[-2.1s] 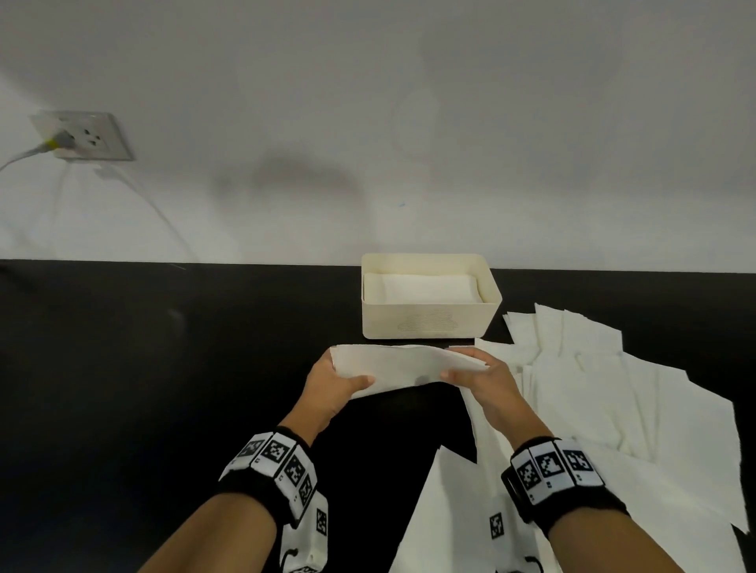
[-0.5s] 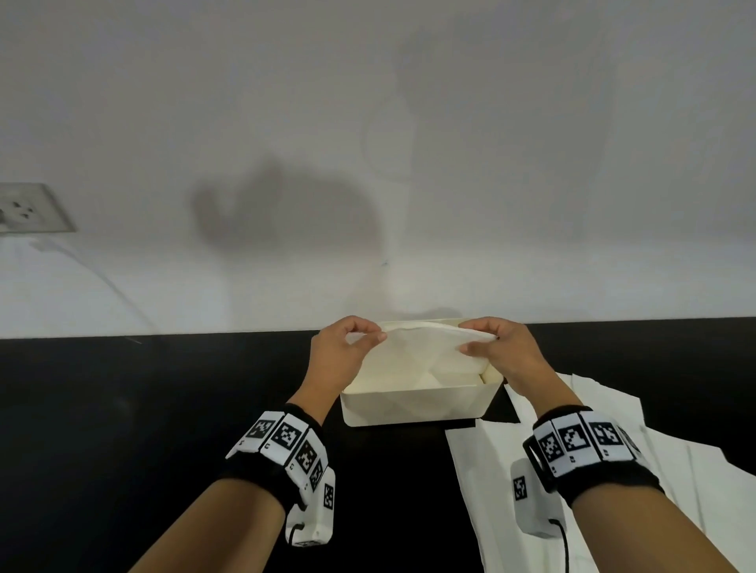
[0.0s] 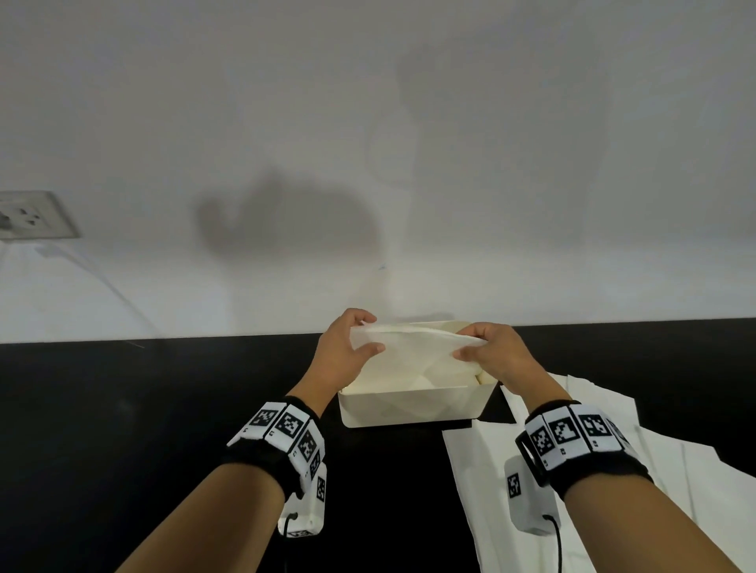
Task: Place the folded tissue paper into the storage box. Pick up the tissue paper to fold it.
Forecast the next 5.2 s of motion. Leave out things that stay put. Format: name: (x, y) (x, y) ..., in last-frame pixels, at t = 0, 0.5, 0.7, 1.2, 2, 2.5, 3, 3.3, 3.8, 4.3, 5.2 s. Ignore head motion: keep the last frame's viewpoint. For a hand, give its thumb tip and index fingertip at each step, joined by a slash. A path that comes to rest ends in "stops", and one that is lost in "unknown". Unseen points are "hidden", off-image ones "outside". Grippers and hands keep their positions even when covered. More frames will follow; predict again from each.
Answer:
white tissue paper: (416, 353) (416, 346) (411, 359) (409, 369) (408, 381) (408, 381) (408, 381) hidden hidden hidden hidden
white tissue paper: outside outside outside outside outside outside (421, 451) (428, 338) (417, 360) (414, 367) (424, 380)
left hand: (382, 340)/(373, 318) (364, 327)/(349, 303) (357, 344)/(353, 320) (356, 355)/(354, 355) (437, 519)/(416, 491) outside (402, 403)/(400, 389) (366, 325)/(357, 320) (356, 351)/(359, 360) (352, 358)/(353, 366) (378, 350)/(376, 346)
right hand: (454, 350)/(453, 338) (469, 330)/(478, 303) (467, 338)/(457, 324) (463, 356)/(456, 357) (460, 510)/(452, 460) outside/(471, 567) (461, 511)/(458, 484) (491, 347)/(498, 349) (473, 338)/(464, 334) (470, 355)/(467, 359) (521, 345)/(519, 331)

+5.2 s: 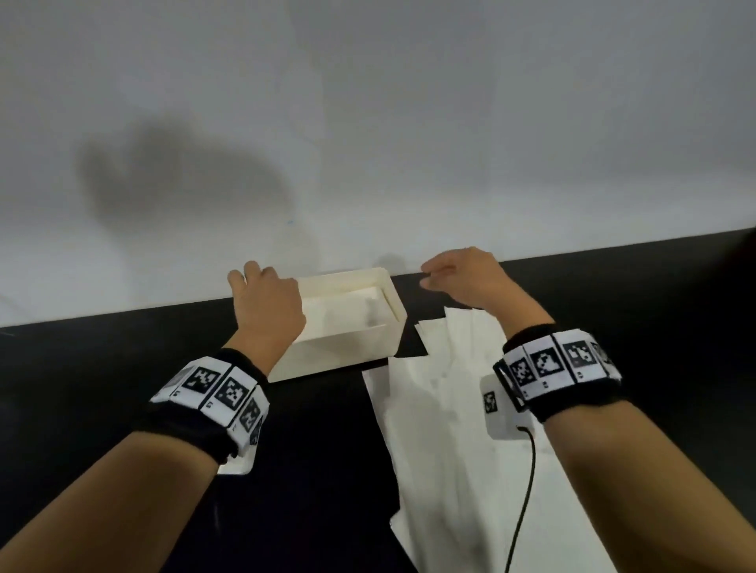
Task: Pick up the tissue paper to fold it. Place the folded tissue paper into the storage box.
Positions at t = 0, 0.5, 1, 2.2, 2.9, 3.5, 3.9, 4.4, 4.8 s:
white tissue paper: hidden (540, 549) (537, 566) (521, 462) (494, 446) (319, 300) (317, 312) (342, 315) (342, 315)
left hand: (287, 300)/(286, 298) (495, 482)/(469, 458) (524, 504)/(499, 482) (452, 437)/(447, 410) (450, 425)/(444, 415) (277, 281)/(255, 268) (260, 302)/(263, 305) (297, 288)/(305, 280) (453, 404)/(431, 389)
right hand: (419, 279)/(419, 268) (567, 477)/(574, 465) (542, 501)/(559, 479) (556, 448)/(564, 440) (521, 440)/(524, 419) (384, 277)/(367, 263) (377, 300)/(373, 302) (415, 275)/(410, 265) (521, 407)/(530, 401)

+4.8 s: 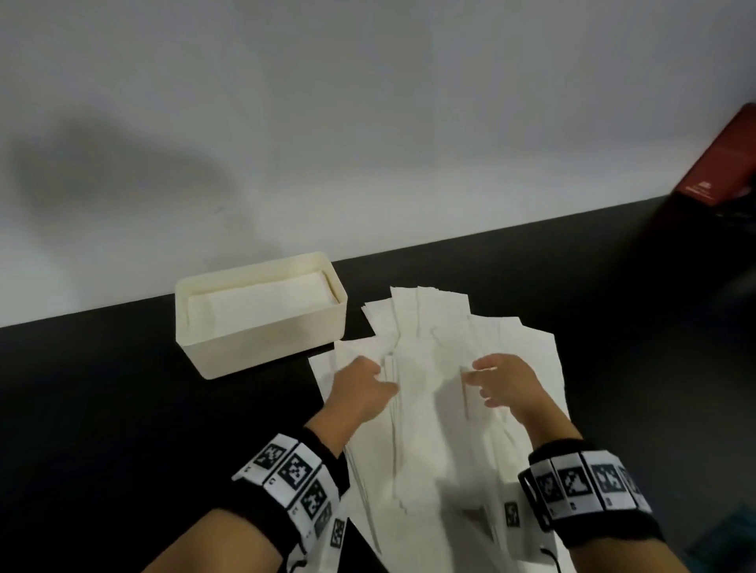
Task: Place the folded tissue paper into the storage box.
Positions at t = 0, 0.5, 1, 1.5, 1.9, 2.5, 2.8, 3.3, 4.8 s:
white tissue paper: (428, 428) (424, 429) (333, 274) (256, 296) (262, 281) (258, 304) stops
left hand: (398, 380)/(377, 368) (411, 385)/(388, 379) (294, 279)/(282, 261) (212, 298)/(193, 270) (207, 274)/(192, 256) (189, 303)/(194, 273) (194, 309)/(196, 284) (206, 307)/(209, 293) (379, 416)/(364, 366)
right hand: (463, 375)/(472, 369) (435, 398)/(446, 377) (389, 301)/(394, 294) (303, 284)/(302, 257) (316, 265)/(313, 235) (313, 277)/(313, 285) (318, 277)/(316, 278) (312, 277)/(311, 268) (397, 454)/(410, 428)

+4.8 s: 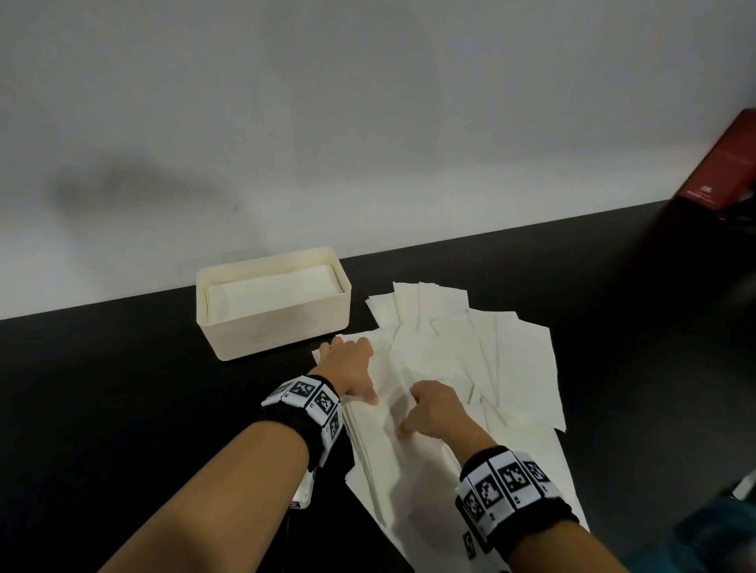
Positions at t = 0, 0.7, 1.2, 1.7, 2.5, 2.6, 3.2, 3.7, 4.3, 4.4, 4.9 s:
white tissue paper: (387, 425) (337, 300) (265, 267) (263, 264) (262, 251) (262, 238) (260, 252) (261, 261) (265, 285) (264, 287) (272, 289)
left hand: (381, 398)/(368, 354) (308, 288)/(287, 275) (239, 265)/(208, 245) (248, 269)/(240, 254) (272, 253)/(273, 238) (272, 233)/(265, 229) (223, 268)/(213, 253) (217, 248)/(205, 235) (221, 277)/(219, 268) (223, 277)/(224, 273) (236, 312)/(233, 296)
right hand: (396, 432)/(409, 409) (382, 314)/(392, 308) (321, 263)/(316, 242) (315, 259)/(303, 225) (282, 231)/(276, 223) (279, 231)/(291, 193) (314, 257)/(314, 248) (315, 238)/(323, 207) (321, 277)/(315, 275) (321, 284)/(318, 282) (325, 288)/(320, 282)

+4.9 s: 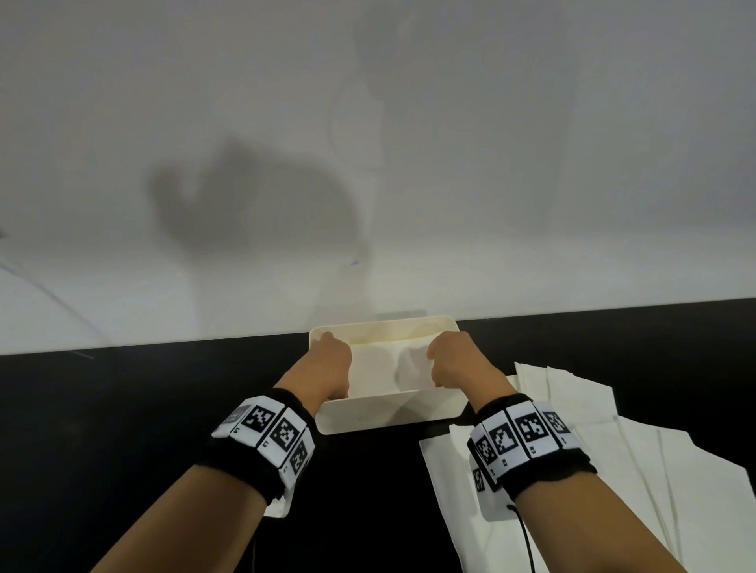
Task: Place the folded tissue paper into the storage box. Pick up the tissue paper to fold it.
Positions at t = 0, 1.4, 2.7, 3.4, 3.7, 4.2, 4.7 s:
left hand: (345, 384)/(341, 361) outside/(517, 570) outside outside (522, 560)/(525, 540) (440, 532)/(451, 522) (431, 542)/(445, 536)
right hand: (443, 368)/(434, 356) outside outside outside outside outside outside

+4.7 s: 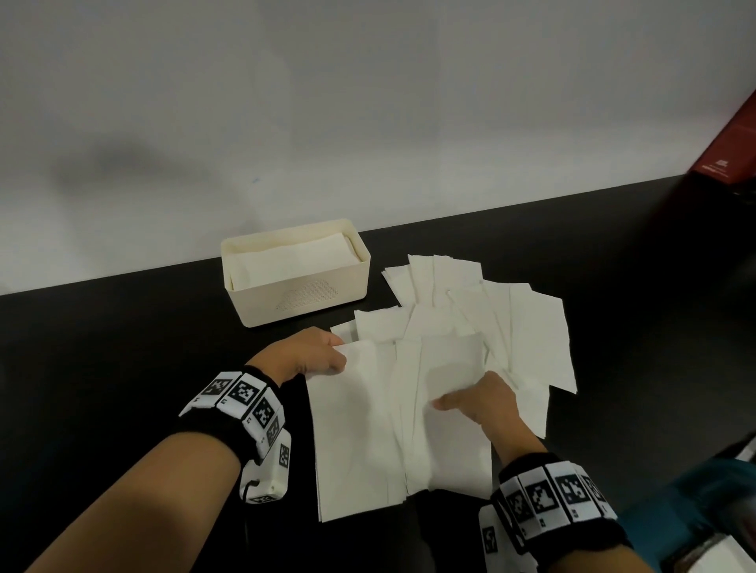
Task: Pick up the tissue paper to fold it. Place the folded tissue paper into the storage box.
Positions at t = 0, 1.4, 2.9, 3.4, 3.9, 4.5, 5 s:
white tissue paper: (357, 428) (379, 354) (293, 242) (297, 247) (298, 262) stops
white tissue paper: (452, 413) (375, 348) (375, 348) (375, 348) (375, 348) (375, 348) (462, 417)
left hand: (338, 368)/(350, 364) (352, 292)/(351, 278) (264, 240)/(235, 221) (247, 230)/(230, 222) (243, 251)/(242, 251) (353, 290)/(347, 285) (426, 387)/(393, 379)
right hand: (436, 404)/(468, 396) (384, 357)/(379, 335) (332, 243)/(332, 214) (340, 218)/(336, 196) (349, 239)/(348, 243) (448, 297)/(456, 293) (474, 393)/(490, 384)

